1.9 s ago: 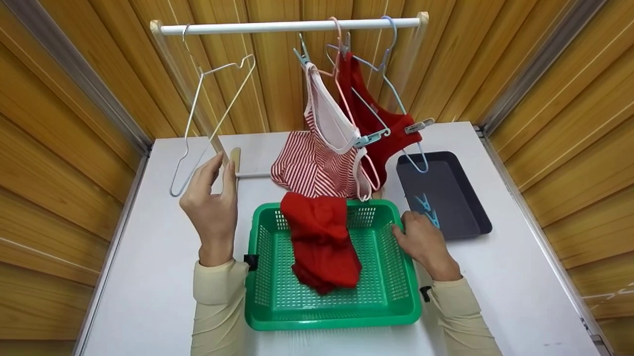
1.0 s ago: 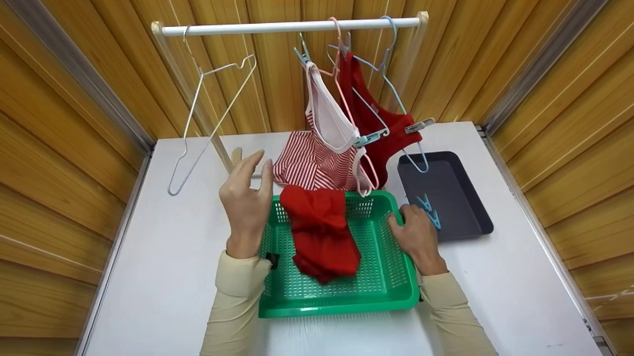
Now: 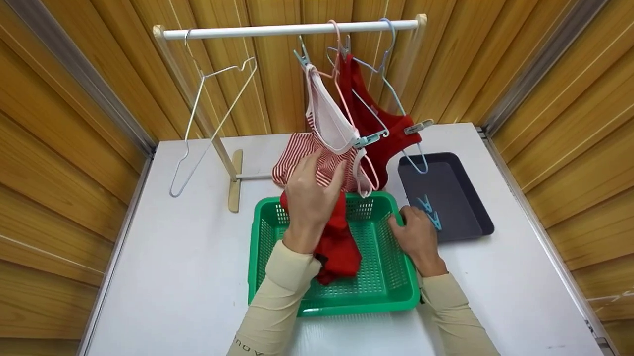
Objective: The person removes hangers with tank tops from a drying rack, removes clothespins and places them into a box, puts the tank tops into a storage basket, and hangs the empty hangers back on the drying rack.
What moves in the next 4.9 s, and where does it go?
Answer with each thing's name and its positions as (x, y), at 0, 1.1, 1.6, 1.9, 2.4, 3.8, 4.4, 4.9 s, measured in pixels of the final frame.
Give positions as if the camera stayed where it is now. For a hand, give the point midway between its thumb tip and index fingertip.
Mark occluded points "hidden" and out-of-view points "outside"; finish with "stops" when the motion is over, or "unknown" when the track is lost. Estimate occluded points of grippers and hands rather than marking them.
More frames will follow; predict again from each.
pink wire hanger: (347, 115) (343, 111) (330, 109) (320, 108) (309, 108) (301, 103) (289, 98) (275, 89)
red and white striped tank top: (321, 148) (317, 146) (315, 144) (317, 142) (320, 142) (319, 145) (312, 145) (304, 137)
pale teal clothespin: (301, 57) (304, 55) (302, 53) (304, 51) (303, 51) (326, 52) (324, 52) (316, 40)
pale teal clothespin: (369, 139) (365, 141) (347, 147) (332, 149) (316, 150) (279, 145) (255, 136) (237, 133)
left hand: (339, 157) (367, 158) (345, 162) (329, 163) (314, 165) (283, 161) (265, 153) (250, 150)

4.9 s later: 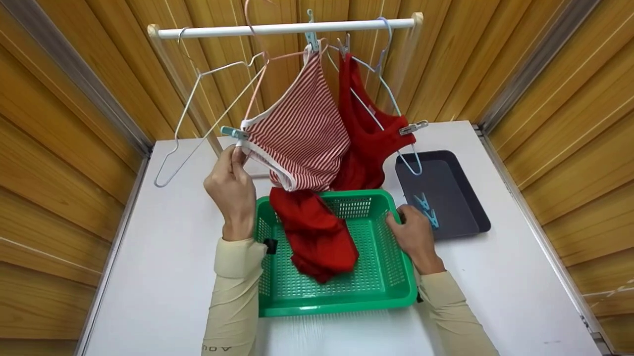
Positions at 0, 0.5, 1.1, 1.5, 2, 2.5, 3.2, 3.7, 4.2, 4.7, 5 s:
pink wire hanger: (271, 88) (261, 92) (253, 105) (259, 126) (268, 157) (281, 190) (295, 209) (305, 228) (308, 232) (314, 230) (315, 229)
red and white striped tank top: (301, 136) (295, 138) (288, 149) (288, 160) (289, 175) (296, 181) (304, 186) (313, 195) stops
pale teal clothespin: (312, 39) (304, 35) (303, 49) (313, 72) (324, 113) (340, 158) (361, 183) (375, 208) (381, 219) (389, 221) (389, 221)
pale teal clothespin: (234, 133) (222, 143) (209, 161) (207, 177) (207, 197) (219, 214) (230, 229) (237, 244) (238, 248) (244, 244) (246, 241)
left hand: (246, 149) (233, 155) (220, 173) (215, 189) (214, 209) (223, 226) (235, 239) (243, 255) (245, 258) (249, 250) (250, 246)

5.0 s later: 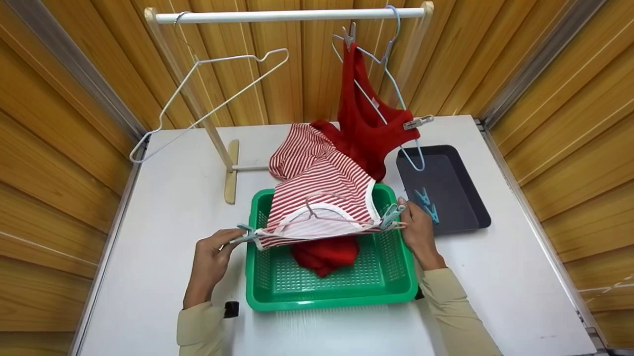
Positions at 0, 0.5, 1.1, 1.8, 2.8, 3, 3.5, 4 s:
pale teal clothespin: (390, 217) (387, 214) (386, 213) (389, 207) (390, 208) (390, 208) (393, 207) (399, 202)
right hand: (407, 211) (404, 203) (394, 210) (395, 206) (398, 207) (398, 207) (401, 206) (408, 201)

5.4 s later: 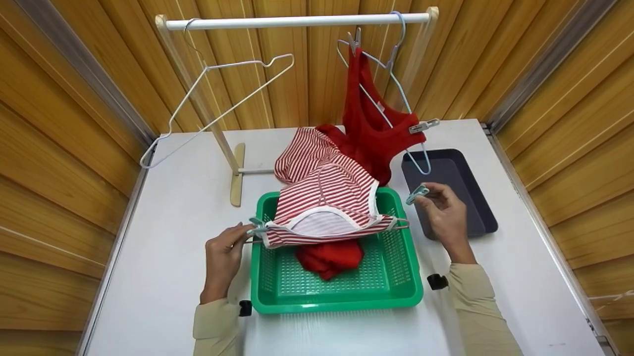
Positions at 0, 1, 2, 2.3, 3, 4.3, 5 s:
pale teal clothespin: (418, 194) (438, 187) (455, 188) (454, 193) (454, 205) (451, 210) (452, 217)
right hand: (425, 195) (446, 188) (461, 190) (461, 196) (462, 206) (459, 212) (458, 202)

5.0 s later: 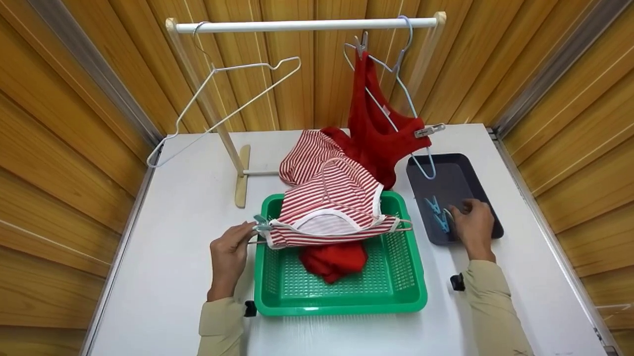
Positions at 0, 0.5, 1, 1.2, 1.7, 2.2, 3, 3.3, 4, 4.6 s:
right hand: (463, 207) (459, 205) (449, 201) (441, 200) (413, 204) (373, 211) (301, 221) (286, 219) (274, 220) (266, 226)

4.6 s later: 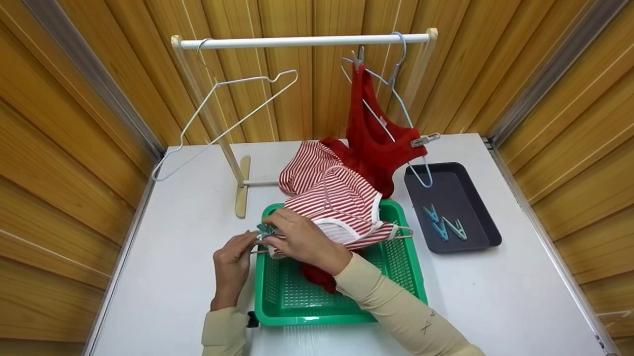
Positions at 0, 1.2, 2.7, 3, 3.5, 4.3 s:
pale teal clothespin: (265, 231) (266, 232) (280, 219) (289, 218) (304, 213) (347, 197)
right hand: (267, 235) (268, 235) (281, 225) (290, 224) (306, 220) (350, 204)

